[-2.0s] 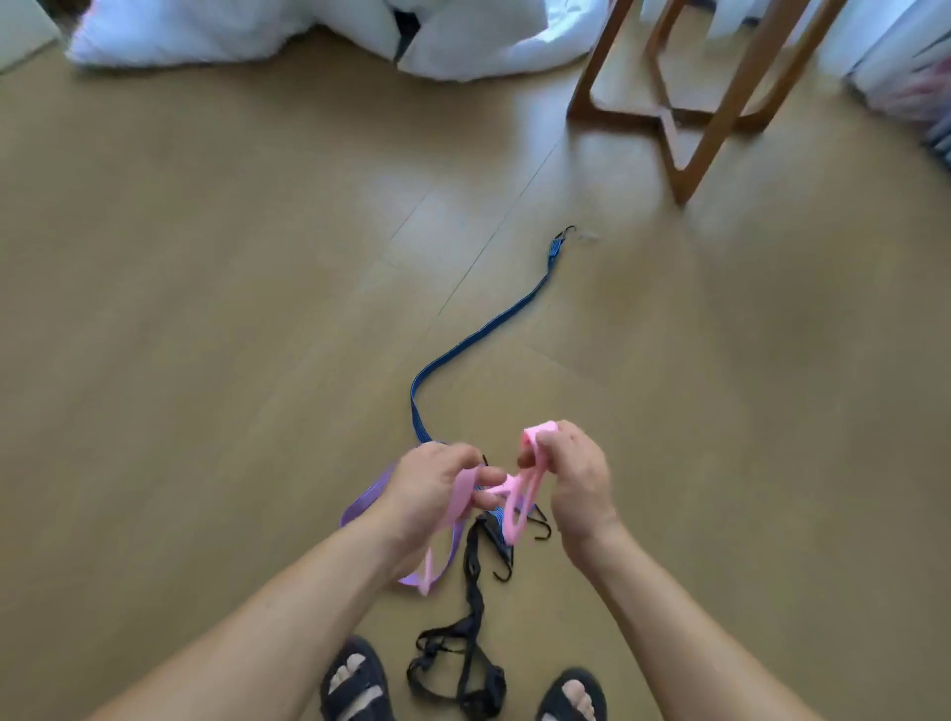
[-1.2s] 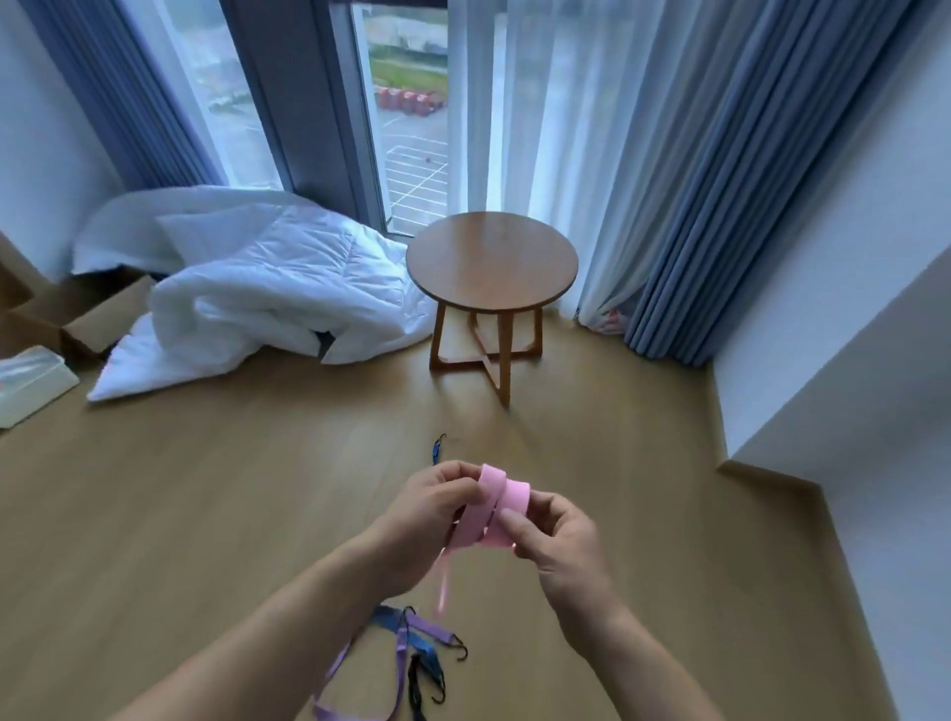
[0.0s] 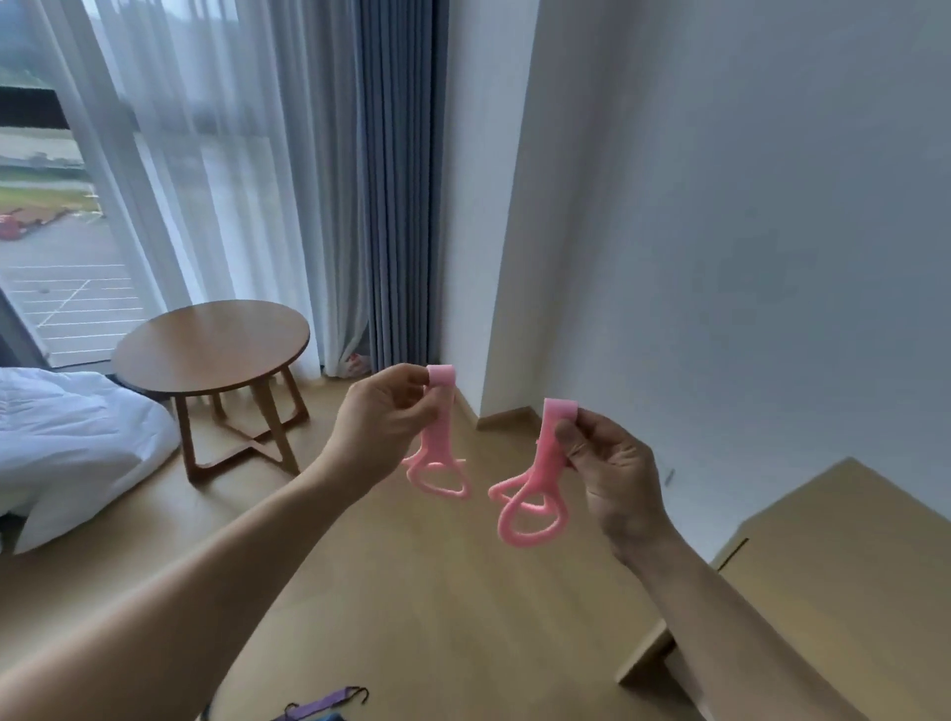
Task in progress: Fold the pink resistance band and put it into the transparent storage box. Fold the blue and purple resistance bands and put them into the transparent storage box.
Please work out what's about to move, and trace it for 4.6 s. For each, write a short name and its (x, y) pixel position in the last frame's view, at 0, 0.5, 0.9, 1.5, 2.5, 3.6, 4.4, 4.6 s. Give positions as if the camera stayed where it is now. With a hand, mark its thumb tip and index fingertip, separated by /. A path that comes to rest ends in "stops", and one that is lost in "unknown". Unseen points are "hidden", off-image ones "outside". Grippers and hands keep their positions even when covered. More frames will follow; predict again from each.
pink figure-eight resistance band: (544, 476) outside outside outside outside outside outside hidden
pink figure-eight resistance band: (437, 439) (793, 523) outside outside outside outside hidden hidden
left hand: (445, 392)/(448, 385) (813, 469)/(816, 460) outside outside outside outside (815, 589)/(779, 537) (670, 601)/(627, 544)
right hand: (558, 428)/(549, 414) (924, 529)/(920, 514) outside outside outside outside (917, 615)/(905, 567) (745, 603)/(732, 544)

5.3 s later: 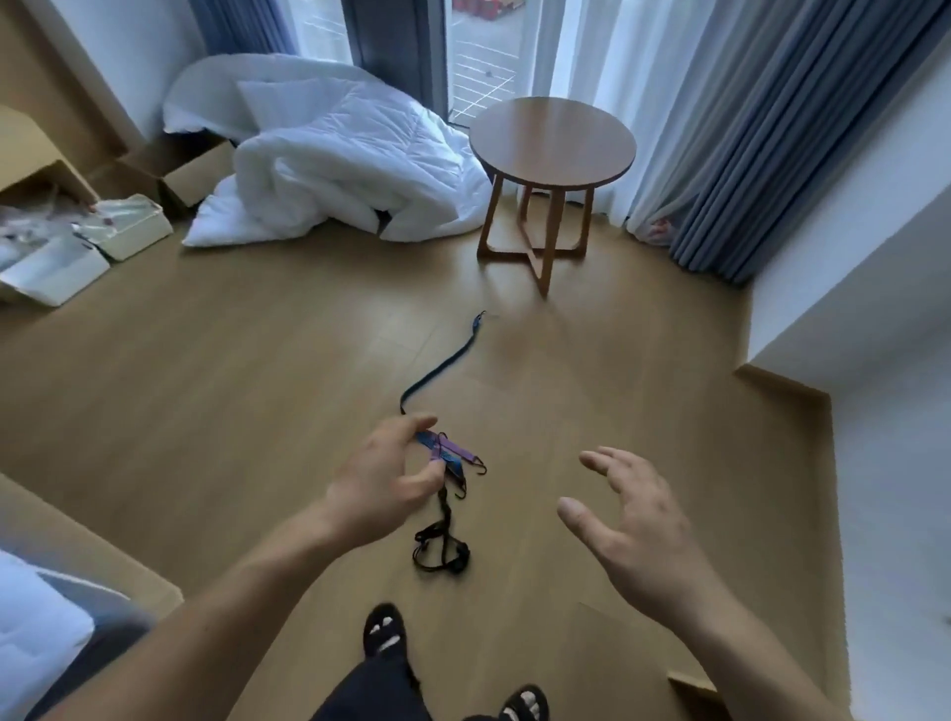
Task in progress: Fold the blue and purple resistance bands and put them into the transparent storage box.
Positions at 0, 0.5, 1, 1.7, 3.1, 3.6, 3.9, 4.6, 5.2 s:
blue and purple hooked bands: (431, 434) (431, 434) (431, 434) (409, 413) (559, 192) (614, 203) (608, 196) (563, 121) (683, 251)
black hooked cord: (441, 538) (441, 538) (441, 538) (438, 518) (536, 306) (548, 280) (509, 282) (480, 294) (491, 322)
left hand: (440, 460)/(436, 412) (392, 438)/(388, 425) (414, 459)/(410, 455) (400, 446)/(398, 441) (593, 131)/(585, 130) (670, 65)/(661, 62) (655, 56)/(654, 49) (518, 289)/(529, 281) (532, 260)/(559, 216)
right hand: (561, 501)/(576, 451) (438, 449)/(450, 438) (433, 459)/(441, 455) (433, 445)/(432, 446) (576, 220)/(573, 220) (593, 169)/(622, 159) (596, 147)/(602, 142) (570, 19)/(579, 32) (704, 121)/(714, 142)

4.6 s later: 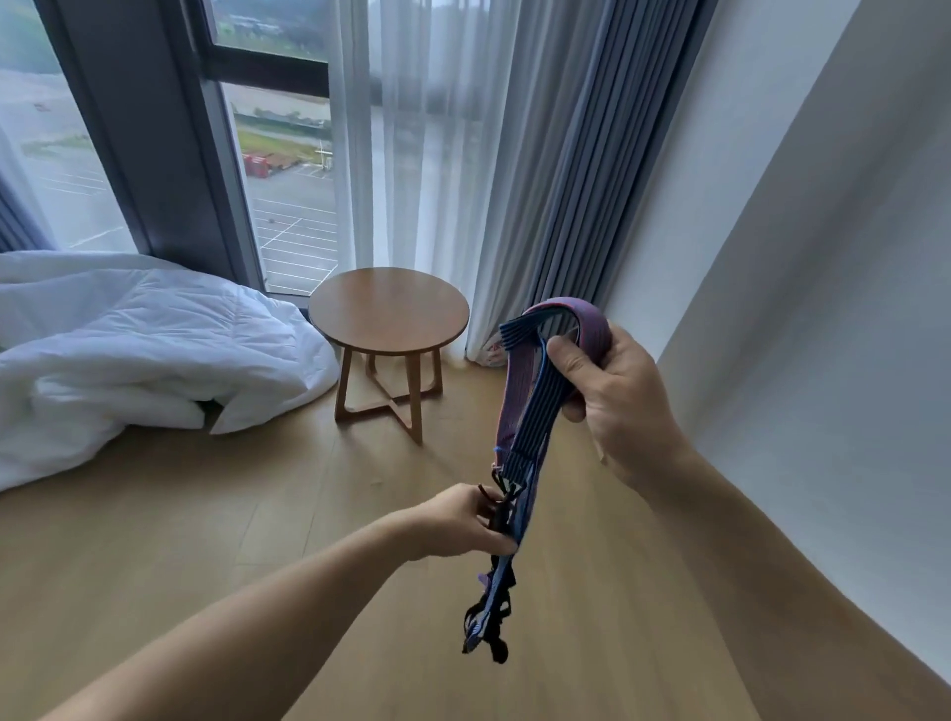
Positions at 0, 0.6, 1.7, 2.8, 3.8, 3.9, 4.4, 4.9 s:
blue and purple hooked bands: (532, 394) (648, 471) outside outside outside outside outside outside
black hooked cord: (495, 587) (496, 605) outside outside outside outside outside outside
left hand: (513, 549)/(513, 528) (529, 521)/(530, 462) outside outside outside outside outside outside
right hand: (552, 340)/(545, 336) (675, 397)/(686, 411) outside outside outside outside outside outside

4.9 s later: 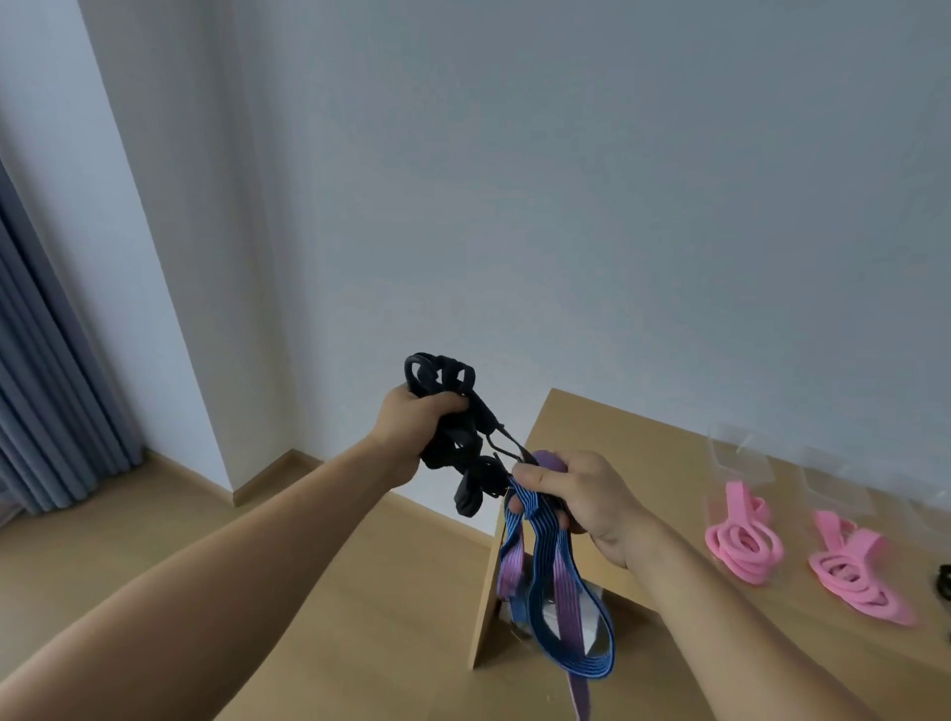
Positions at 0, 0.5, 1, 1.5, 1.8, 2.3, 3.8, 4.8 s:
blue and purple hooked bands: (547, 557) (521, 556) (527, 549) (560, 563) (572, 587) (619, 609) outside outside
black hooked cord: (455, 428) (476, 448) (444, 445) (452, 445) (471, 462) (473, 475) outside outside
left hand: (462, 407)/(460, 404) (479, 439)/(474, 420) (454, 425)/(452, 425) (461, 426)/(456, 426) (455, 409)/(453, 409) (518, 390)/(518, 399) (820, 542)/(791, 512) outside
right hand: (511, 470)/(517, 486) (511, 452)/(514, 459) (514, 480)/(516, 485) (524, 497)/(532, 501) (541, 507)/(548, 514) (607, 522)/(606, 530) outside outside

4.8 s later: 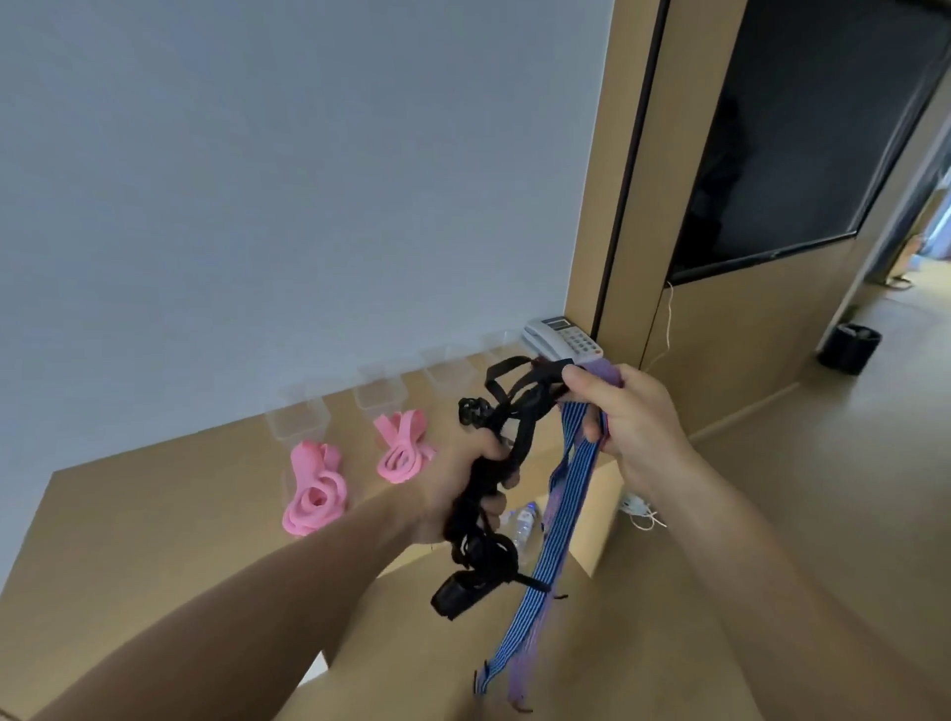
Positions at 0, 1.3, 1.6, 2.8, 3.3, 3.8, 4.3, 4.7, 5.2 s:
blue and purple hooked bands: (565, 505) (573, 446) (572, 434) (581, 380) (596, 361) (621, 335) (602, 338) (626, 352) (603, 347)
black hooked cord: (487, 491) (492, 413) stops
left hand: (513, 456)/(512, 478) (489, 405)/(488, 402) (490, 414)/(484, 420) (635, 326)/(616, 319) (637, 308)/(616, 301) (677, 315)/(663, 322) (636, 238)/(632, 250) (596, 286)/(590, 341) (655, 321)/(646, 309)
right hand: (564, 370)/(572, 383) (558, 356)/(563, 367) (558, 354)/(565, 363) (590, 272)/(605, 284) (626, 265)/(628, 256) (641, 217)/(632, 200) (627, 345)/(624, 344) (651, 309)/(661, 314) (617, 281)/(608, 275)

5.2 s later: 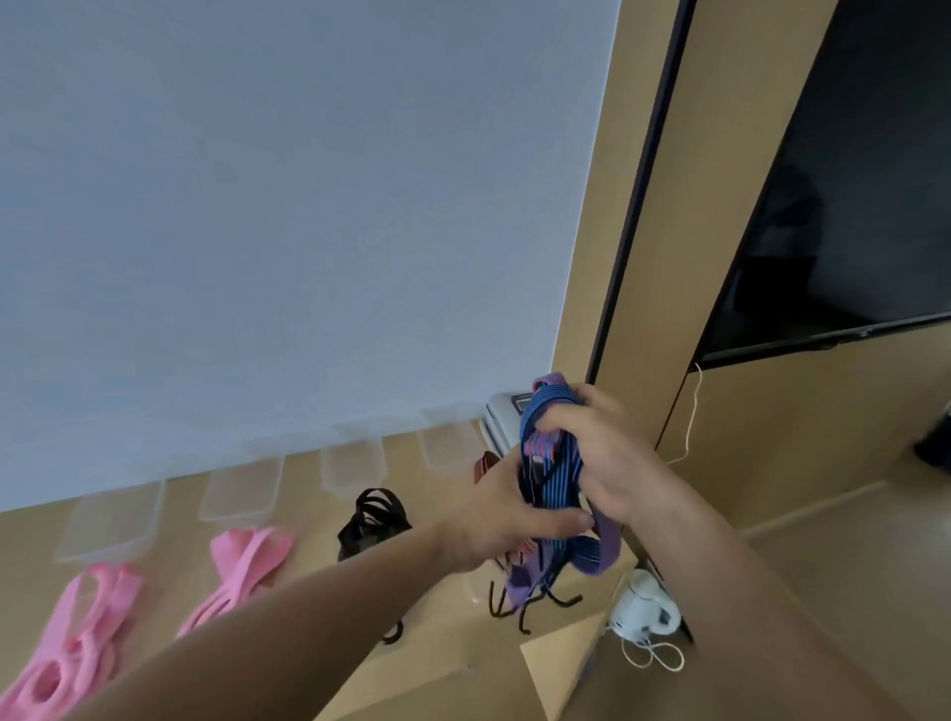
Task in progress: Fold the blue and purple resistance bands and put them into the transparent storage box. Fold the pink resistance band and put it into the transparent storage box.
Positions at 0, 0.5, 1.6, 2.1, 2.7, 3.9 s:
blue and purple hooked bands: (550, 483) (500, 485) (495, 526) (510, 512) (511, 473) (511, 473)
pink resistance band with ring handles: (71, 647) (71, 647) (71, 647) (71, 647) (71, 647) outside
left hand: (587, 519)/(585, 479) (512, 450)/(509, 457) (495, 498)/(493, 498) (397, 485)/(393, 472) outside outside/(6, 570)
right hand: (533, 425)/(529, 406) (505, 428)/(510, 414) (508, 497)/(504, 477) (462, 481)/(461, 458) (43, 696)/(65, 645) outside

